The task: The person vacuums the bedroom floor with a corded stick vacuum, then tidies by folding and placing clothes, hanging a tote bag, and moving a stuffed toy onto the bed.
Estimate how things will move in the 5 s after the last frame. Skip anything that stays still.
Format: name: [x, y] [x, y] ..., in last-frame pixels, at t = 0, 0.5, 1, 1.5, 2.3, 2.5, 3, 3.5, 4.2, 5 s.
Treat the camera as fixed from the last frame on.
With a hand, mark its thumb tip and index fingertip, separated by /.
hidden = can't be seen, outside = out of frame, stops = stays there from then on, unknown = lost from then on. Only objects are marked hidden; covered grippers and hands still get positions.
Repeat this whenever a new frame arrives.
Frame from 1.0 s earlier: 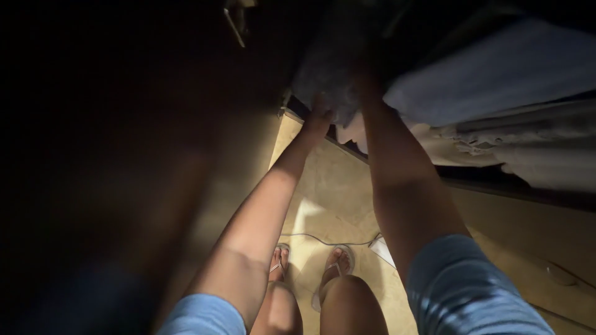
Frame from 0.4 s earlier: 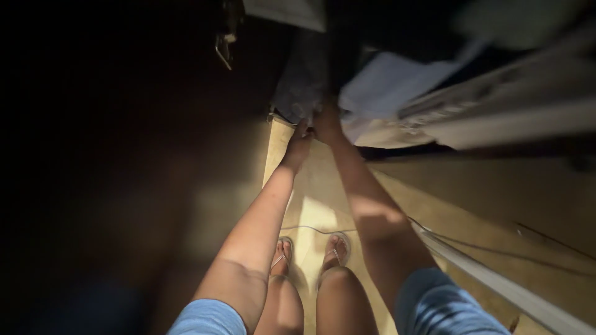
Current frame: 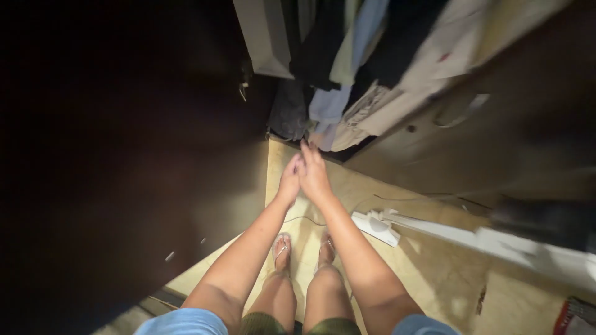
dark brown wardrobe door: [135, 144] [177, 139] [269, 144] [332, 67] [340, 51] [340, 51] hidden hidden hidden hidden
left hand: [302, 164]/[301, 154] [252, 223]/[240, 221] [297, 215]/[281, 188] [381, 122]/[382, 120] [462, 291]/[475, 280] outside outside outside outside outside
right hand: [299, 164]/[302, 140] [257, 247]/[240, 213] [301, 226]/[304, 191] [390, 135]/[400, 125] [494, 303]/[544, 300] outside outside outside outside outside

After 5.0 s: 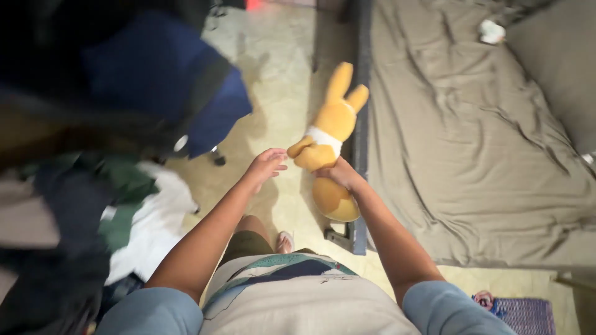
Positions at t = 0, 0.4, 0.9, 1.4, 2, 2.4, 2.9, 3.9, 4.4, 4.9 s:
orange long-eared stuffed toy: [326, 147] [376, 95] [426, 26] outside outside hidden hidden hidden hidden hidden
beige pants: [26, 219] [26, 219] [26, 219] [26, 219] [26, 219] [26, 219] [26, 219] [44, 274] [62, 190] [210, 104]
left hand: [281, 158]/[284, 153] [336, 110]/[338, 103] [386, 56]/[387, 52] [411, 11]/[412, 2] [298, 29]/[290, 26] [214, 110]/[200, 111] [125, 230]/[116, 235] [47, 279]/[32, 291] [47, 252]/outside [131, 112]/[153, 104]
right hand: [313, 173]/[312, 156] [356, 125]/[363, 115] [395, 70]/[412, 66] [423, 20]/[441, 10] [313, 12]/outside [217, 68]/[197, 60] [139, 207]/[114, 214] outside outside [198, 23]/[165, 35]

